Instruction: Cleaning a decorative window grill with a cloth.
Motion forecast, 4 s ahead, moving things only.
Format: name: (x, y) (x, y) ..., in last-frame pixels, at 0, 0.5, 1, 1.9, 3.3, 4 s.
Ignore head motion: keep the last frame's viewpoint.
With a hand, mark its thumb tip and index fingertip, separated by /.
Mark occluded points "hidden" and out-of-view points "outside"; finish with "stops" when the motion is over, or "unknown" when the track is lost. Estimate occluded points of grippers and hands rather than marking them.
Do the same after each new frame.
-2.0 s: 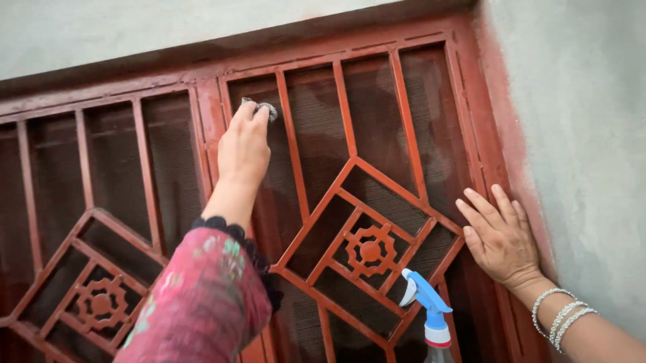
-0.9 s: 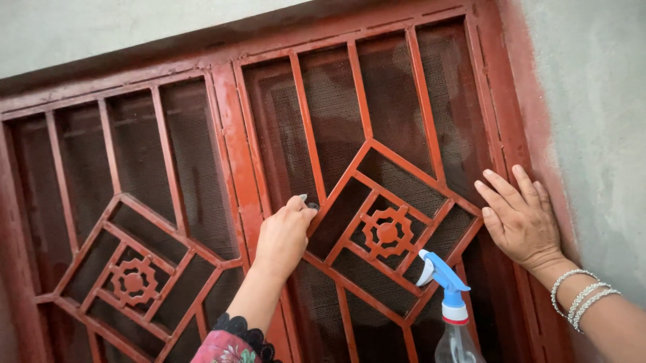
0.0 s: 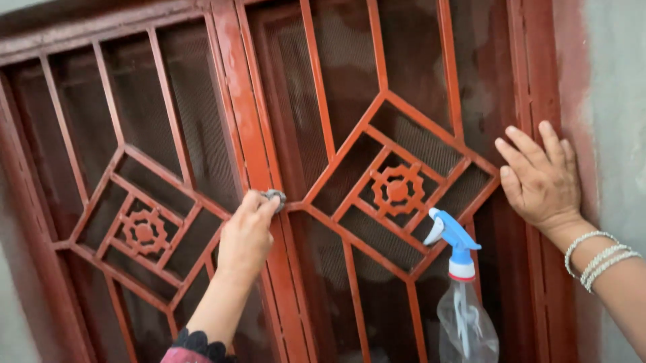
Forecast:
small grey cleaning cloth: (274, 200) (313, 200) (325, 219) (363, 252) (359, 310) outside
left hand: (263, 220)/(276, 200) (311, 222)/(318, 204) (333, 237)/(338, 222) (362, 272)/(365, 255) (356, 320)/(359, 304) outside
right hand: (503, 169)/(502, 144) (504, 171)/(503, 149) (503, 174)/(500, 148) (501, 178)/(499, 153) (514, 175)/(514, 175) (515, 177)/(503, 159)

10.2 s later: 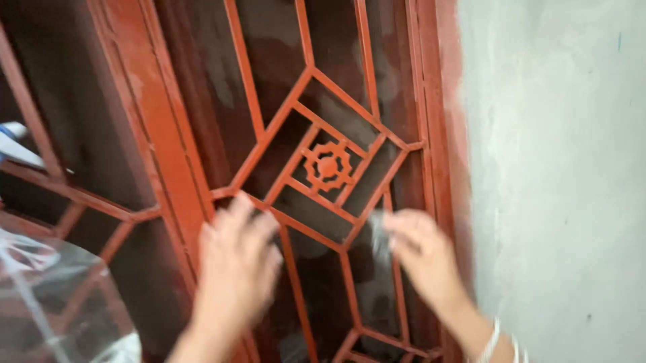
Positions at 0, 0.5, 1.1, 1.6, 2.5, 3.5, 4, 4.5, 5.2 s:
small grey cleaning cloth: (380, 234) (399, 147) (398, 165) (396, 168) (383, 186) (388, 190) (414, 187) (411, 220) (420, 270)
left hand: (273, 256)/(269, 221) (253, 197)/(233, 164) (283, 173)/(250, 160) (276, 173)/(251, 163) (276, 172)/(252, 162) (275, 177)/(252, 167) (274, 181)/(252, 168) (262, 188)/(244, 168) (258, 188)/(241, 167)
right hand: (393, 244)/(385, 224) (412, 161)/(399, 151) (409, 187)/(396, 174) (416, 180)/(398, 173) (394, 195)/(384, 189) (393, 203)/(385, 193) (410, 202)/(406, 190) (407, 234)/(403, 224) (416, 284)/(412, 274)

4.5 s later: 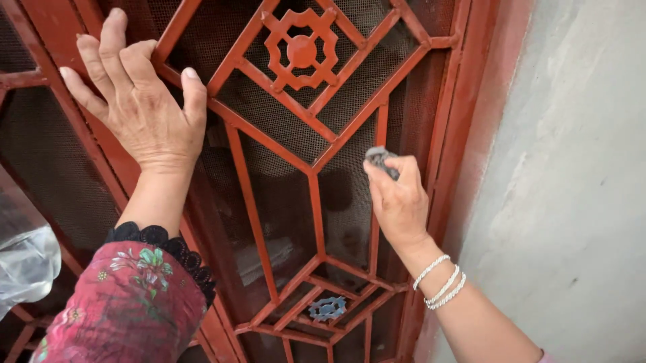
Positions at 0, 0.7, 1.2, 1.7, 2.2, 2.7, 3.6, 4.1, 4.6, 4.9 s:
small grey cleaning cloth: (381, 160) (378, 216) (373, 254) (373, 264) (335, 253) (368, 277) (353, 270) (329, 242) (335, 238) (322, 246)
left hand: (183, 86)/(156, 54) (178, 85)/(153, 51) (181, 82)/(137, 35) (167, 77)/(127, 49) (159, 82)/(117, 56) (165, 96)/(117, 52) (236, 167)/(205, 108) (262, 207)/(262, 163) (286, 187)/(278, 155) (296, 181)/(284, 154)
right hand: (371, 176)/(368, 164) (369, 229)/(367, 219) (369, 266)/(365, 255) (367, 278)/(365, 264) (336, 264)/(338, 240) (370, 287)/(372, 268) (353, 278)/(353, 257) (329, 256)/(325, 237) (338, 254)/(333, 233) (322, 266)/(320, 247)

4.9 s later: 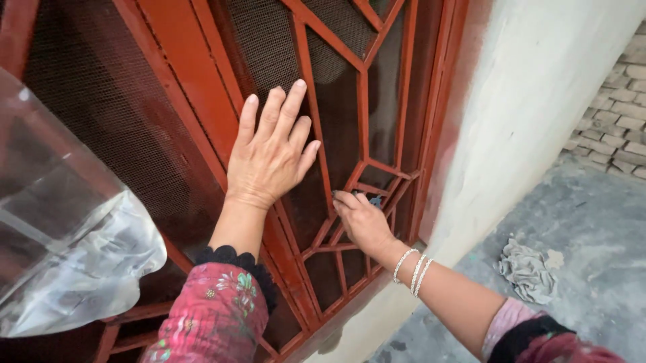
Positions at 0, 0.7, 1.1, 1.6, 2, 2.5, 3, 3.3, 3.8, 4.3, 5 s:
small grey cleaning cloth: (336, 198) (345, 178) (334, 217) (314, 233) (342, 218) (348, 206) (335, 241) (354, 237) (380, 205) (391, 195) (412, 185)
right hand: (344, 213)/(335, 200) (353, 197)/(342, 180) (337, 226)/(333, 211) (320, 250)/(311, 239) (347, 228)/(341, 214) (353, 218)/(345, 206) (339, 247)/(331, 234) (362, 239)/(357, 228) (379, 212)/(382, 199) (387, 200)/(393, 190) (413, 191)/(418, 183)

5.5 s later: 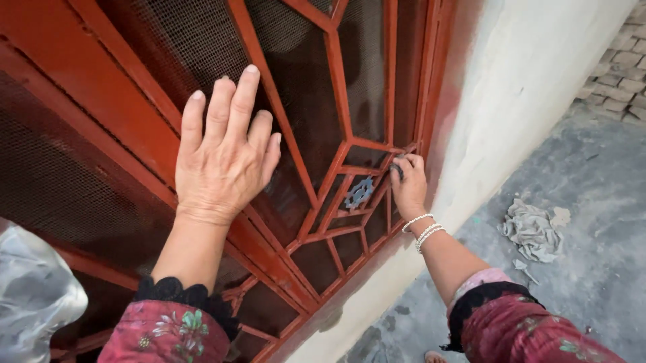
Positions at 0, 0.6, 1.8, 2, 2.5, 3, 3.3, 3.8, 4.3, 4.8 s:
small grey cleaning cloth: (399, 165) (386, 175) (343, 224) (325, 232) (319, 242) (385, 161) (413, 60) (406, 78) outside outside
left hand: (273, 134)/(254, 122) (265, 127)/(245, 122) (261, 127)/(245, 119) (259, 127)/(241, 117) (257, 126)/(243, 116) (256, 136)/(244, 120) (249, 156)/(240, 138) (227, 169)/(215, 150) (225, 183)/(212, 172) (217, 193)/(203, 177)
right hand: (394, 168)/(397, 160) (382, 183)/(382, 174) (344, 225)/(341, 218) (327, 232)/(325, 225) (324, 247)/(321, 244) (394, 166)/(395, 162) (425, 49)/(424, 44) (417, 63)/(410, 58) outside outside

